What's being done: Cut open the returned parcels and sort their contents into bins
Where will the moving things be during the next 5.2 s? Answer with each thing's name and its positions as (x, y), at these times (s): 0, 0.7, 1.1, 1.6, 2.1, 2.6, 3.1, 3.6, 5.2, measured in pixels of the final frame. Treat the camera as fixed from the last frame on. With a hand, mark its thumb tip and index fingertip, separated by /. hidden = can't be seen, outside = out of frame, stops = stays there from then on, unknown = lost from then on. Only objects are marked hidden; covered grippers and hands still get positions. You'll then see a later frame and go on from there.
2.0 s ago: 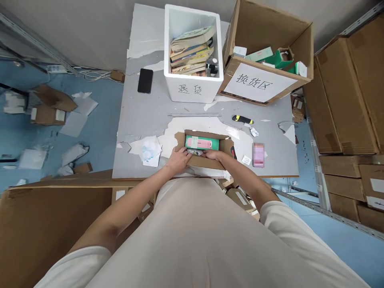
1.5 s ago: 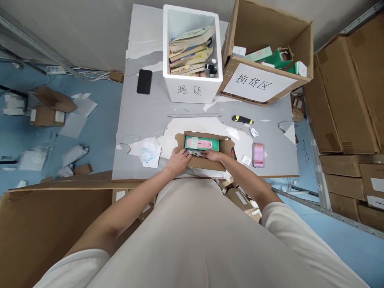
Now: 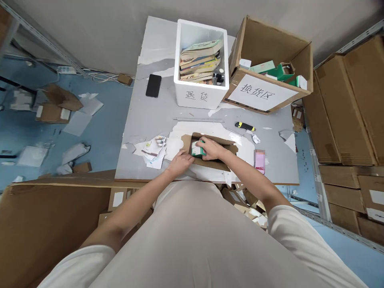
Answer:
open brown cardboard shipping box: (209, 150) (206, 124) stops
green and white product box: (199, 149) (212, 156) (205, 159) (206, 163) (212, 161) (212, 161) (209, 161) (208, 160) (220, 167)
mint green bottle with strap: hidden hidden hidden hidden (212, 159) (211, 159) (208, 160) (207, 159) (212, 133)
left hand: (189, 161)/(193, 162) (189, 135)/(195, 130) (202, 173)/(199, 147) (206, 172)/(204, 155) (210, 166)/(213, 160) (210, 168)/(209, 166) (209, 167)/(206, 146) (209, 165)/(204, 148) (218, 163)/(214, 141)
right hand: (204, 158)/(196, 148) (216, 165)/(218, 154) (207, 168)/(211, 155) (207, 172)/(209, 153) (220, 161)/(221, 153) (217, 162)/(211, 161) (212, 165)/(207, 158) (211, 167)/(206, 157) unknown

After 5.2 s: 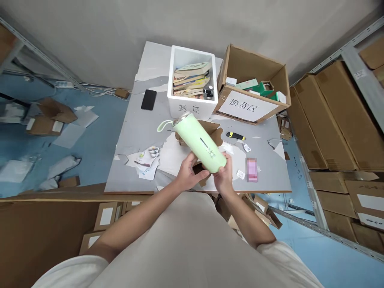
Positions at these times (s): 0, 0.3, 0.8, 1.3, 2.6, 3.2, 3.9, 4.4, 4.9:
mint green bottle with strap: (200, 142) (201, 153) (207, 160) (209, 151) (209, 153) (210, 154) (209, 154) (217, 150) (215, 171)
left hand: (206, 171)/(202, 151) (201, 179)/(201, 160) (203, 191)/(198, 161) (188, 167)/(195, 161) (193, 170)/(199, 163) (191, 171)/(198, 166) (189, 170)/(200, 166) (179, 162)/(190, 155) (203, 185)/(195, 159)

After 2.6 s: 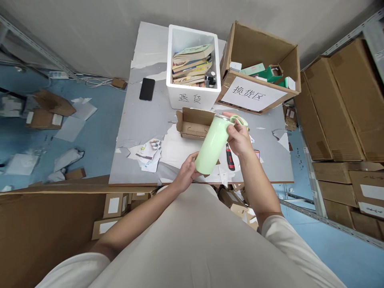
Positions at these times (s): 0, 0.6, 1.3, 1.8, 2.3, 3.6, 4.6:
green and white product box: (212, 168) (212, 168) (212, 168) (212, 168) (202, 166) (201, 160) (202, 162)
mint green bottle with strap: (213, 145) (214, 146) (212, 146) (221, 142) (219, 164) (200, 162) hidden
left hand: (196, 163)/(202, 155) (194, 164)/(201, 158) (192, 162)/(203, 158) (181, 155)/(192, 147) (206, 177)/(197, 151) (196, 171)/(194, 154) (200, 168)/(198, 154)
right hand: (230, 126)/(224, 114) (248, 123)/(227, 117) (233, 127)/(227, 115) (236, 154)/(243, 124) (227, 178)/(225, 159) (206, 175)/(196, 156) (200, 170)/(201, 154)

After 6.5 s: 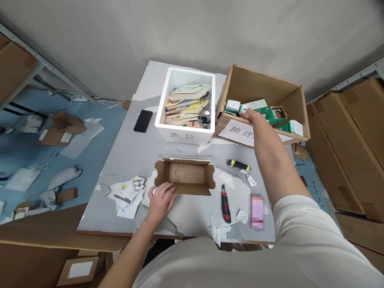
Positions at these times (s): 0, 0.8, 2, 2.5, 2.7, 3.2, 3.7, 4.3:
open brown cardboard shipping box: (185, 176) (193, 175) outside outside outside hidden hidden hidden
green and white product box: (246, 111) (237, 114) hidden hidden hidden hidden hidden hidden
small printed leaflet packet: (127, 192) (128, 197) hidden (266, 285) hidden hidden hidden hidden
crumpled white paper: (128, 205) (129, 202) hidden (263, 285) (268, 278) hidden hidden hidden
left hand: (173, 195)/(176, 190) (134, 208)/(138, 193) unknown
right hand: (238, 107)/(244, 107) (212, 196)/(216, 187) outside outside outside (152, 255)/(147, 245) (98, 267)/(102, 260) (133, 221)/(131, 216)

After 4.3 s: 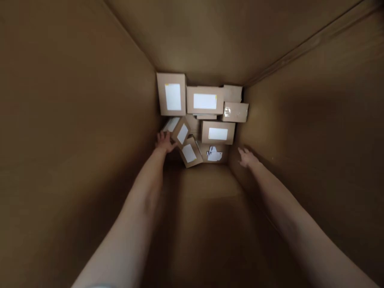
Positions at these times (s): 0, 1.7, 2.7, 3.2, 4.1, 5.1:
taped cardboard parcel with white label: hidden (190, 157) hidden outside outside outside
left hand: (177, 146)/(169, 134) (171, 164)/(168, 156) unknown
right hand: (238, 162)/(238, 150) (210, 158)/(208, 152) unknown

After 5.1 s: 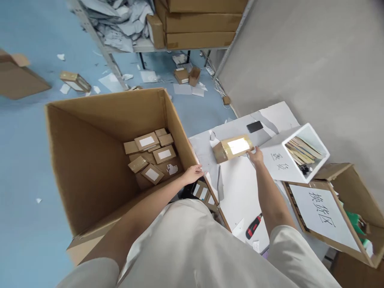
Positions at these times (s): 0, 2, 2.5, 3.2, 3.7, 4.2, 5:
taped cardboard parcel with white label: (233, 149) hidden (239, 149) (239, 149) (239, 149) (241, 146) (225, 139)
taped cardboard parcel with white label: (138, 164) (145, 170) (146, 155) (228, 183) (252, 190) (242, 164) hidden
left hand: (206, 174)/(203, 167) (135, 174)/(140, 177) (136, 166)/(141, 165) (219, 183)/(219, 177) (256, 198)/(252, 184) (248, 151)/(241, 137) (227, 143)/(225, 132)
right hand: (248, 150)/(255, 146) (144, 163)/(151, 164) (141, 167)/(152, 153) (240, 210)/(246, 200) (270, 211)/(271, 206) (256, 175)/(257, 174) unknown

